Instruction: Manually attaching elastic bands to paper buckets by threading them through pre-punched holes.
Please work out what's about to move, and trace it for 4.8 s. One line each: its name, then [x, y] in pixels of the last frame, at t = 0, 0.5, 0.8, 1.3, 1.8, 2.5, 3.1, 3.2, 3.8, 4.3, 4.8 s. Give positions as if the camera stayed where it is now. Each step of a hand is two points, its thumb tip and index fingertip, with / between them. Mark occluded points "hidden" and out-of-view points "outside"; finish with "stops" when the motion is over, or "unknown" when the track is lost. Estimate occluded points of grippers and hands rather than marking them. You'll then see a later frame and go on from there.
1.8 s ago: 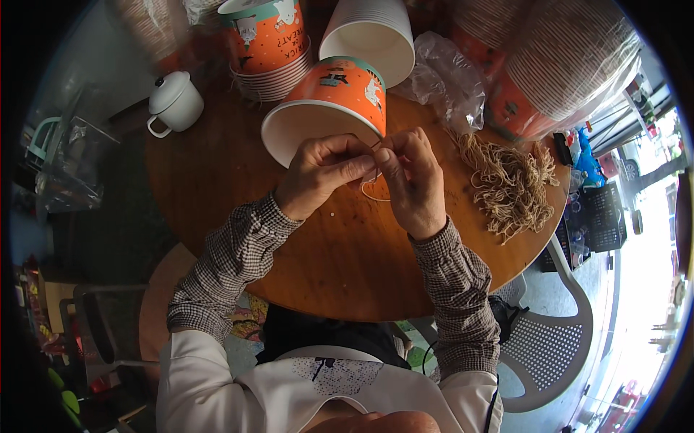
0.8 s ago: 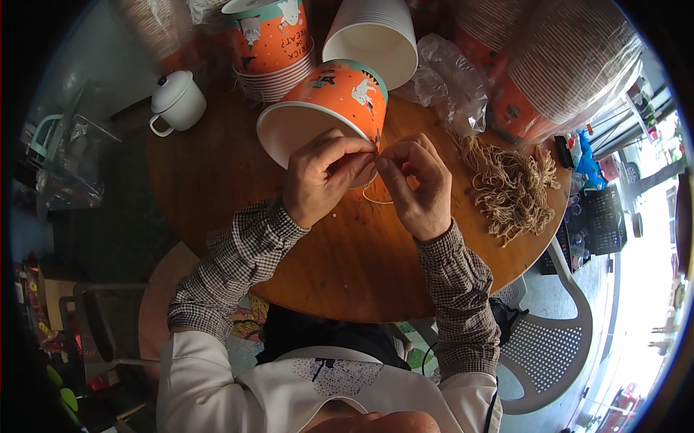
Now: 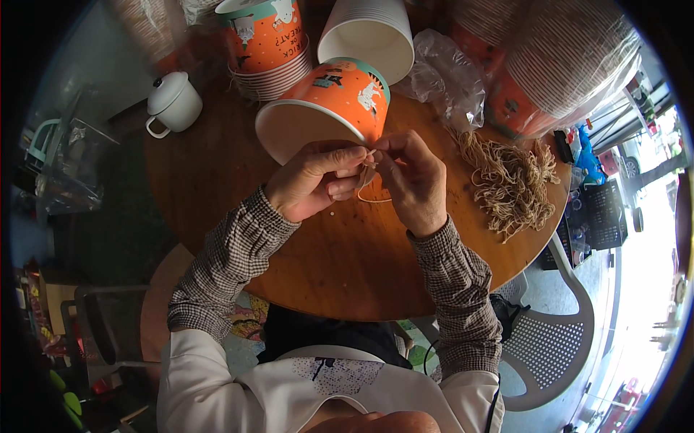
orange Halloween paper bucket: [324, 113] [322, 106] [316, 103] [326, 105] [321, 101] [331, 100] [350, 111] [353, 115] [347, 142] [352, 205] [359, 211]
tan elastic band: [362, 186] [356, 186] [363, 189] [363, 190] [373, 183] [382, 149] [375, 202] [374, 211] [383, 182] [452, 264] [438, 327]
left hand: [361, 149]/[372, 159] [360, 141]/[367, 151] [360, 146]/[365, 147] [354, 141]/[355, 145] [358, 150]/[362, 132] [365, 159]/[371, 147] [384, 190]/[394, 169] [372, 186]/[383, 172] [327, 116]/[337, 113] [383, 225]/[392, 214] [384, 314]/[397, 303]
right hand: [378, 158]/[379, 149] [382, 154]/[384, 147] [392, 144]/[392, 144] [397, 144]/[396, 147] [406, 138]/[402, 144] [381, 167]/[386, 155] [379, 188]/[369, 176] [388, 183]/[378, 171] [418, 201]/[404, 200] [534, 298]/[531, 292] [485, 245]/[482, 244]

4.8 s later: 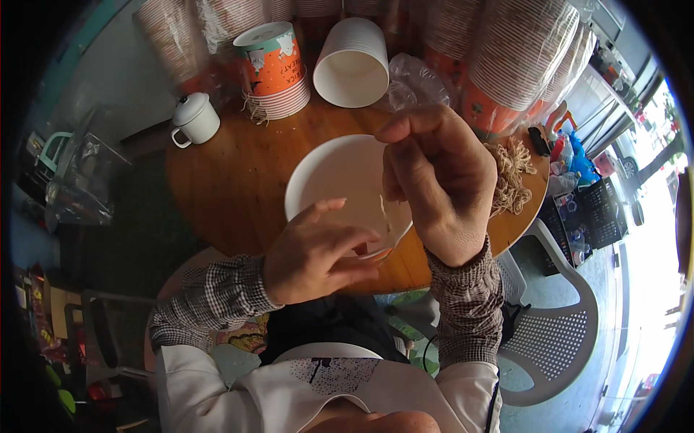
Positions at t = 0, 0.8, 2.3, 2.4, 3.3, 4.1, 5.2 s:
orange Halloween paper bucket: [349, 196] [366, 167] [343, 122] [343, 122] [343, 122] [343, 122] [335, 119]
tan elastic band: [385, 208] [397, 184] [380, 124] [381, 125] [361, 122] [342, 130] [386, 99]
left hand: [366, 258]/[373, 242] [377, 207]/[372, 203] [379, 173]/[391, 179] [380, 171]/[385, 176] [345, 137]/[353, 154] [353, 147]/[348, 141] [328, 132]/[335, 117]
right hand: [402, 148]/[393, 140] [424, 174]/[412, 158] [431, 114]/[420, 101] [427, 120]/[418, 110] [371, 147]/[370, 145] [367, 152]/[370, 147] [466, 112]/[464, 112]

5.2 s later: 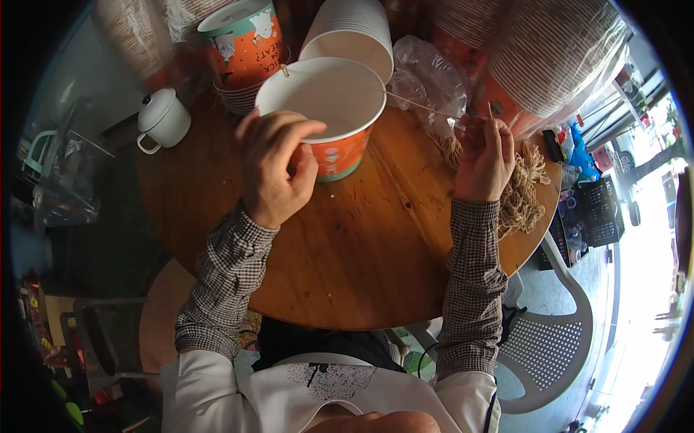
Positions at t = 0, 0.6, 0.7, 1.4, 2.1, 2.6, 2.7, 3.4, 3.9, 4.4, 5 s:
orange Halloween paper bucket: [324, 115] [314, 110] [314, 112] [316, 116] [313, 120] [312, 120] [313, 121] [318, 121] [325, 118] [320, 115] [304, 115]
tan elastic band: [390, 94] [368, 77] [365, 66] [365, 85] [348, 138] [343, 128] [346, 129] [339, 136] [337, 129] [321, 126] [289, 122]
left hand: [313, 144]/[322, 126] [315, 139]/[319, 125] [313, 136]/[312, 126] [324, 150]/[331, 137] [324, 159]/[331, 144] [328, 155]/[315, 149] [328, 155]/[316, 148] [332, 159]/[321, 151] [341, 171]/[332, 168] [312, 148]/[322, 143] [331, 162]/[328, 157]
right hand: [492, 120]/[488, 120] [392, 138]/[391, 137] [362, 172]/[363, 166] [329, 207]/[328, 205] [336, 212]/[332, 206] [358, 164]/[360, 162] [358, 163]/[361, 162] [351, 160]/[357, 153] [361, 154]/[371, 141] [346, 181]/[351, 165] [352, 178]/[359, 149]

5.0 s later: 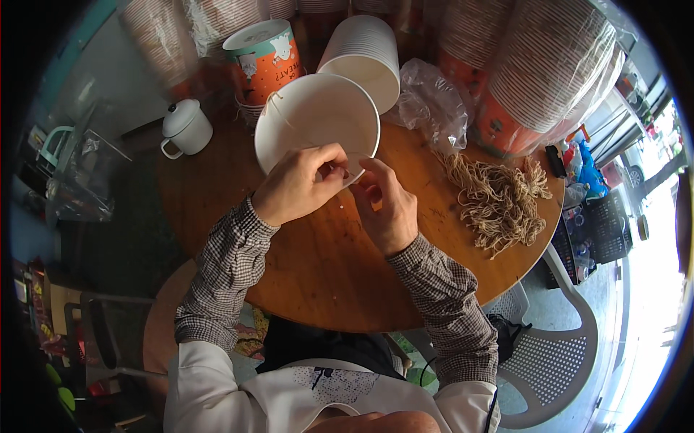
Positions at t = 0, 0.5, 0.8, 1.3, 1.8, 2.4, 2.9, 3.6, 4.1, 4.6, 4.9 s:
orange Halloween paper bucket: [319, 132] [349, 156] [350, 147] [357, 137] [378, 157] [378, 160] [376, 160] [376, 175] [380, 181] [388, 179] [389, 178]
tan elastic band: [306, 136] [350, 153] [353, 144] [363, 130] [386, 142] [378, 148] [382, 150] [358, 173] stops
left hand: [342, 173]/[340, 170] [349, 183]/[353, 179] [341, 185]/[352, 168] [336, 179]/[331, 178] [357, 186]/[355, 181] [361, 181]/[361, 182] [359, 183]/[360, 176] [331, 163]/[340, 168] [348, 189]/[360, 186] [343, 175]/[350, 170] [348, 183]/[348, 174]
right hand: [361, 189]/[366, 163] [369, 193]/[373, 176] [355, 195]/[360, 183] [367, 190]/[364, 174] [375, 187]/[374, 176] [383, 192]/[388, 172] [392, 175]/[398, 172] [367, 197]/[372, 189] [365, 181]/[372, 170] [364, 189]/[371, 177] [366, 192]/[372, 178]

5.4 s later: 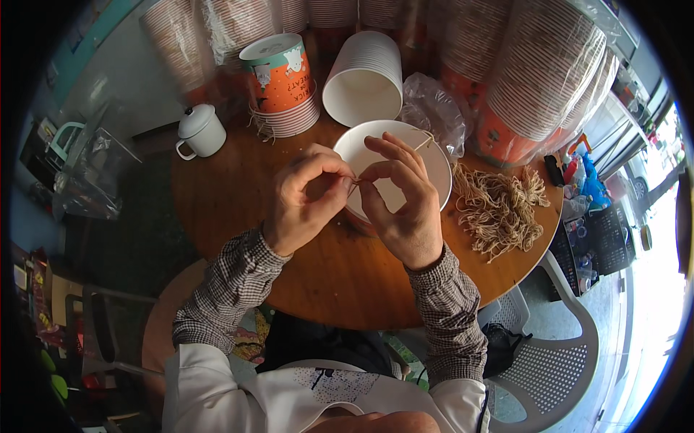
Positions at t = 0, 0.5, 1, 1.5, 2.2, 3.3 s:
orange Halloween paper bucket: [389, 178] [388, 178] [387, 178] [383, 180] [373, 190] [352, 151]
tan elastic band: [357, 181] [355, 171] [363, 167] [366, 168] [382, 178] [362, 184]
left hand: [346, 180]/[347, 173] [336, 164]/[350, 165] [346, 178]/[349, 173] [337, 194]/[332, 188] [361, 203]/[351, 199] [332, 172]/[331, 164]
right hand: [366, 190]/[371, 177] [362, 184]/[365, 164] [372, 170]/[380, 161] [381, 168]/[386, 157] [415, 163]/[413, 148] [391, 216]/[384, 190]

